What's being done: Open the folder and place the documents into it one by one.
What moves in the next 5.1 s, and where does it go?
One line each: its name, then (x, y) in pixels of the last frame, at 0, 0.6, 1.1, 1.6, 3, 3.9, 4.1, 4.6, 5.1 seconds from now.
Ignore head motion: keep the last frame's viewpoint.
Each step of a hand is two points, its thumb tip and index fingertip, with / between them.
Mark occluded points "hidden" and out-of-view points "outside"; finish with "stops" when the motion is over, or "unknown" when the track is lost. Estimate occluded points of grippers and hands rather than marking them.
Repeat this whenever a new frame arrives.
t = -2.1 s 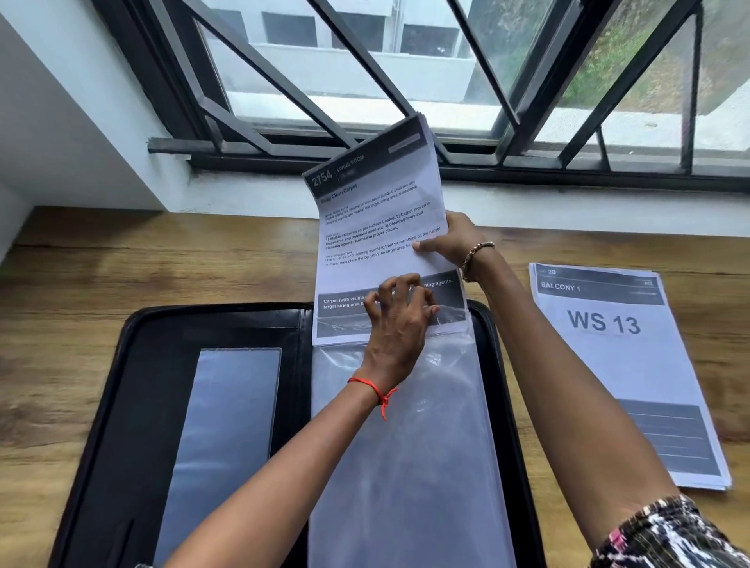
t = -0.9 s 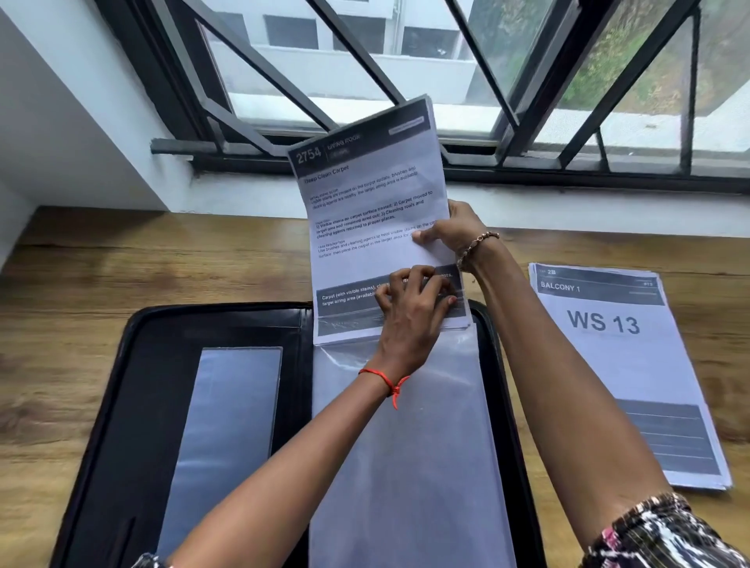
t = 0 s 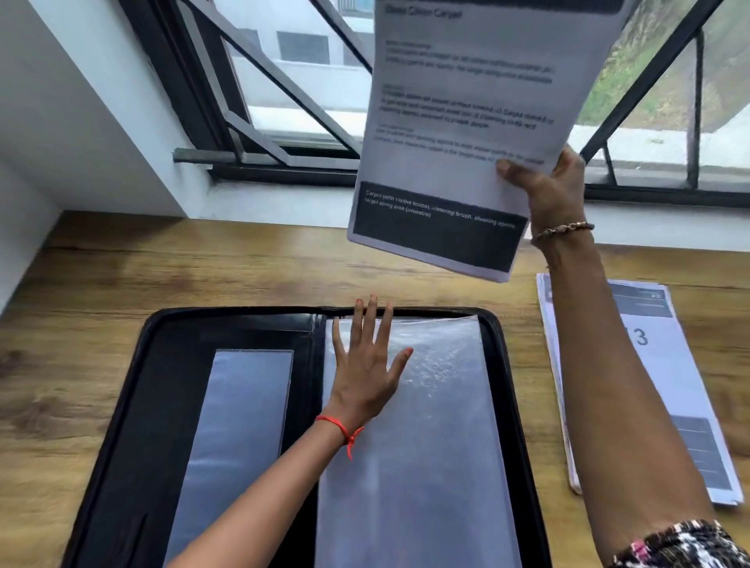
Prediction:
printed sheets headed 2754 Living Room: (471, 100) (457, 189) (452, 192) (429, 193) (387, 214) (373, 227) (369, 228) (371, 228) (389, 260)
left hand: (408, 342)/(388, 302) (373, 328)/(379, 322) (369, 328)/(368, 328) (361, 327)/(362, 327) (351, 325)/(353, 324) (443, 325)/(436, 329) (447, 323)/(442, 326) (449, 309)/(454, 304) (460, 304)/(471, 299)
right hand: (493, 169)/(511, 142) (480, 227)/(497, 200) (473, 227)/(486, 203) (462, 221)/(471, 193) (427, 222)/(422, 202) (410, 238)/(407, 220) (406, 236)/(405, 219) (410, 239)/(410, 220) (423, 267)/(424, 251)

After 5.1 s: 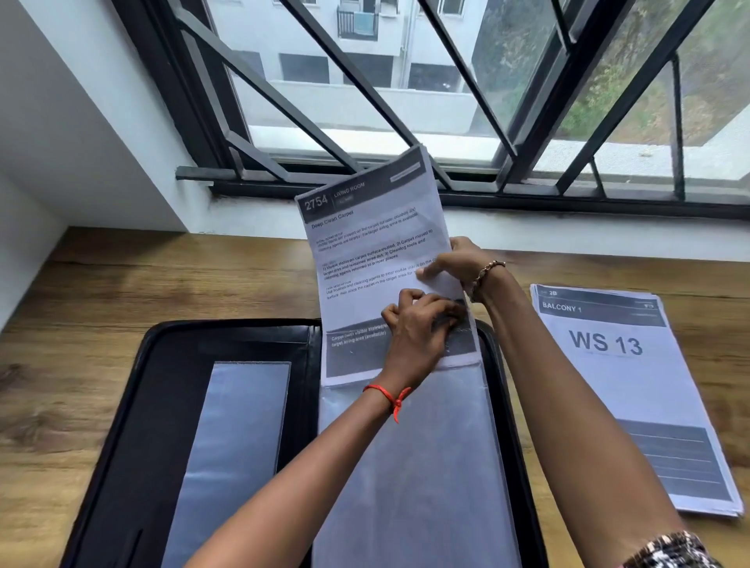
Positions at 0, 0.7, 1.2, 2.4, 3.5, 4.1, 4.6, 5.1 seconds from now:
printed sheets headed 2754 Living Room: (384, 272) (397, 321) (398, 323) (404, 413) (407, 474) (407, 485) (404, 480) (404, 480)
left hand: (453, 314)/(464, 309) (430, 371)/(422, 332) (421, 380)/(414, 339) outside/(428, 530) outside/(404, 559) outside/(404, 550) outside/(415, 558) outside
right hand: (417, 278)/(418, 263) (444, 267)/(461, 253) (398, 249)/(382, 247) (394, 307)/(389, 304) (397, 339)/(385, 332) (392, 345)/(387, 351) (349, 394)/(367, 352) (455, 395)/(481, 359)

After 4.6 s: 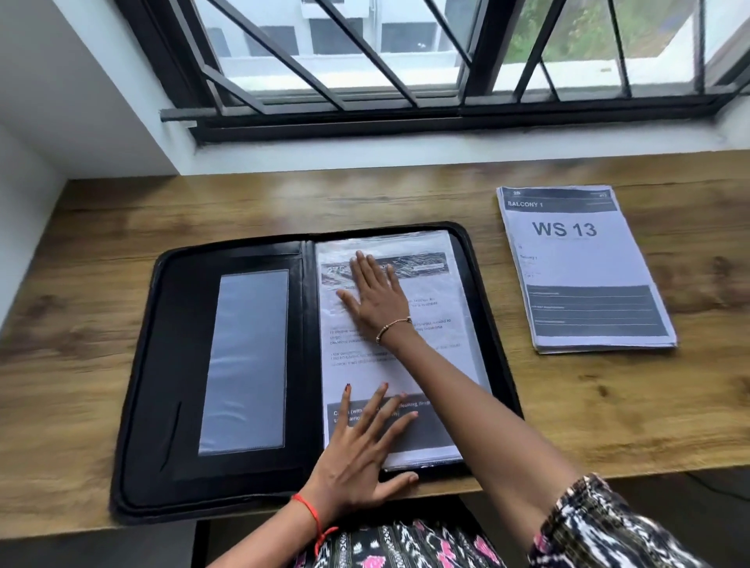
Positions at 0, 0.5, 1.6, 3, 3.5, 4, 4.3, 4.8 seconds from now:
printed sheets headed 2754 Living Room: (393, 351) (393, 351) (400, 344) (259, 365) (250, 319) stops
clear plastic sleeve: (398, 343) (398, 343) (401, 337) (256, 360) (254, 308) stops
left hand: (415, 470)/(409, 405) (418, 469)/(425, 413) (458, 404)/(458, 365) (184, 346)/(155, 311) (216, 359)/(196, 322) (359, 272)/(348, 258) (486, 238)/(487, 233) (529, 242)/(504, 231)
right hand: (343, 289)/(355, 256) (434, 282)/(455, 252) (438, 287)/(451, 277) (216, 311)/(225, 275) (236, 351)/(260, 294) (382, 276)/(401, 267) (526, 253)/(536, 257) (587, 256)/(617, 235)

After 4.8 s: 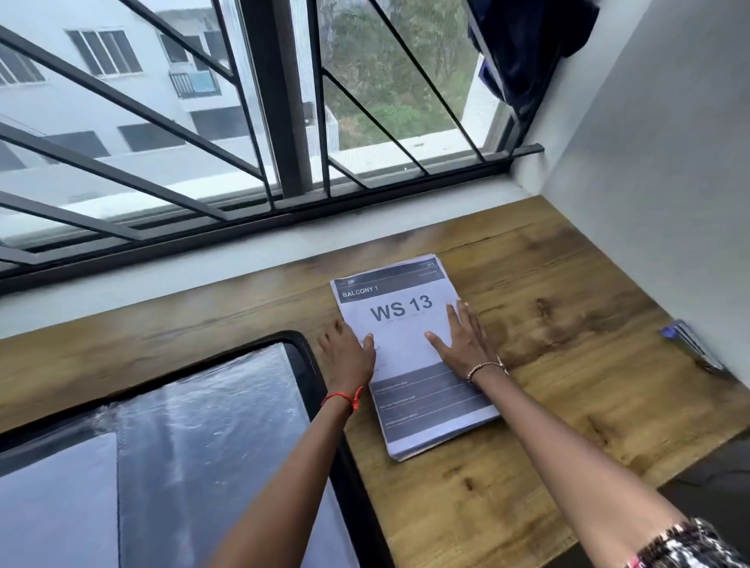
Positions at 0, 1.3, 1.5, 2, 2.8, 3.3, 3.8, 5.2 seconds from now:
printed sheets headed WS 13: (416, 349) (422, 349) (429, 346) (374, 356) (235, 369) (241, 335) (234, 296) (115, 304)
clear plastic sleeve: (223, 474) (223, 474) (223, 474) (223, 474) (223, 474) (223, 474) (236, 511) (220, 497)
left hand: (367, 333)/(345, 324) (374, 350)/(397, 319) (371, 336)/(379, 314) (310, 349)/(300, 334) (91, 449)/(106, 418) (159, 414)/(148, 388) (162, 412)/(153, 409) (145, 402)/(146, 395)
right hand: (427, 330)/(449, 300) (439, 323)/(462, 296) (441, 307)/(461, 294) (403, 297)/(407, 302) (266, 351)/(276, 324) (274, 321)/(288, 299) (254, 290)/(280, 266) (144, 273)/(128, 261)

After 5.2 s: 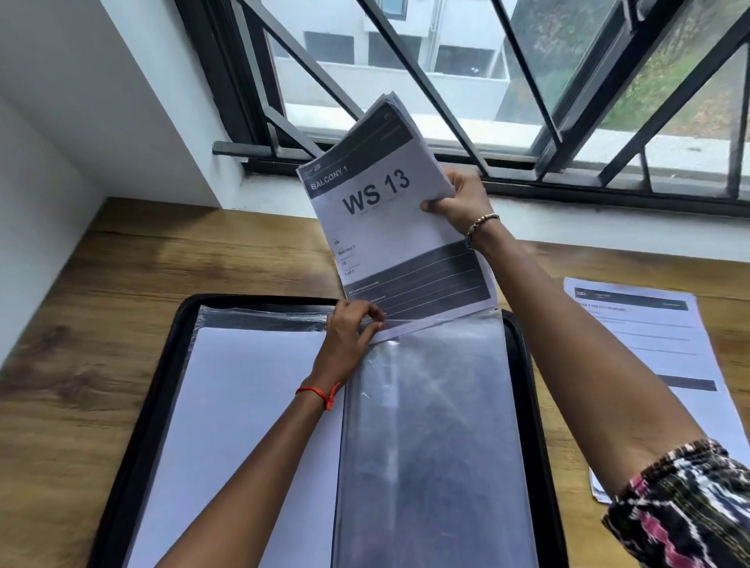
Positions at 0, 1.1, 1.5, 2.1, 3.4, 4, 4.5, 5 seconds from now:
printed sheets headed WS 13: (396, 228) (405, 240) (410, 242) (409, 246) (424, 325) (428, 410) (429, 455) (430, 463)
left hand: (380, 323)/(383, 317) (485, 314)/(483, 315) (487, 311)/(487, 313) (480, 308)/(497, 303) (421, 532)/(446, 490) outside/(453, 493) outside/(457, 499) (416, 501)/(426, 456)
right hand: (423, 208)/(425, 194) (439, 226)/(437, 202) (444, 229)/(447, 208) (443, 235)/(444, 219) (414, 245)/(411, 243) (426, 296)/(418, 300) (423, 327)/(414, 322) (395, 354)/(399, 316)

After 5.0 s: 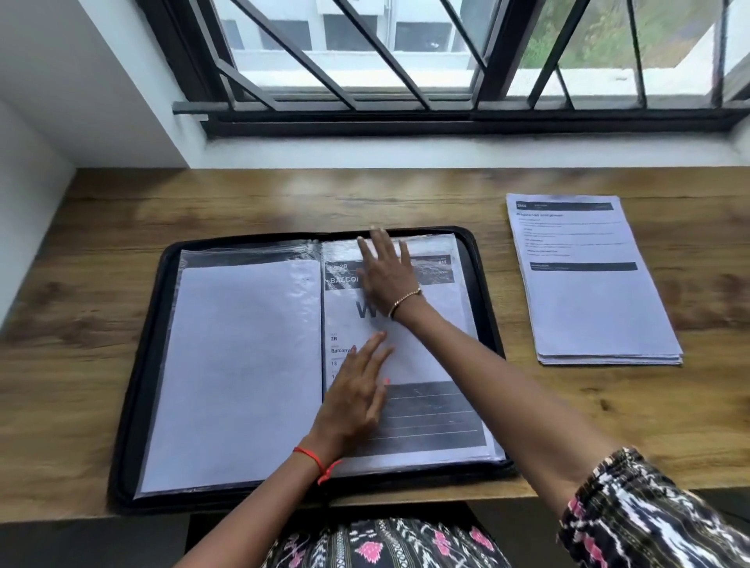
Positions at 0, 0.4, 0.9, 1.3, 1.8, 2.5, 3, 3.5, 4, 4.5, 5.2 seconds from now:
printed sheets headed WS 13: (402, 351) (402, 351) (402, 351) (402, 351) (402, 351) (399, 348) (275, 362) (252, 363) (250, 355) stops
clear plastic sleeve: (405, 347) (405, 347) (405, 347) (405, 347) (405, 347) (402, 343) (272, 352) (252, 354) (250, 346) stops
left hand: (388, 374)/(394, 340) (376, 368)/(352, 331) (379, 368)/(353, 331) (378, 368)/(353, 330) (427, 359)/(411, 319) (411, 334)/(389, 293) (190, 313)/(206, 270) (187, 354)/(163, 306) (212, 365)/(207, 322) (417, 279)/(399, 246) (545, 265)/(528, 254)
right hand: (361, 268)/(362, 237) (367, 291)/(378, 258) (429, 286)/(447, 255) (432, 285)/(456, 254) (447, 309)/(464, 278) (434, 302)/(443, 311) (216, 293)/(228, 308) (244, 349)/(272, 294) (264, 348)/(283, 304) (470, 282)/(475, 269) (585, 275)/(607, 250)

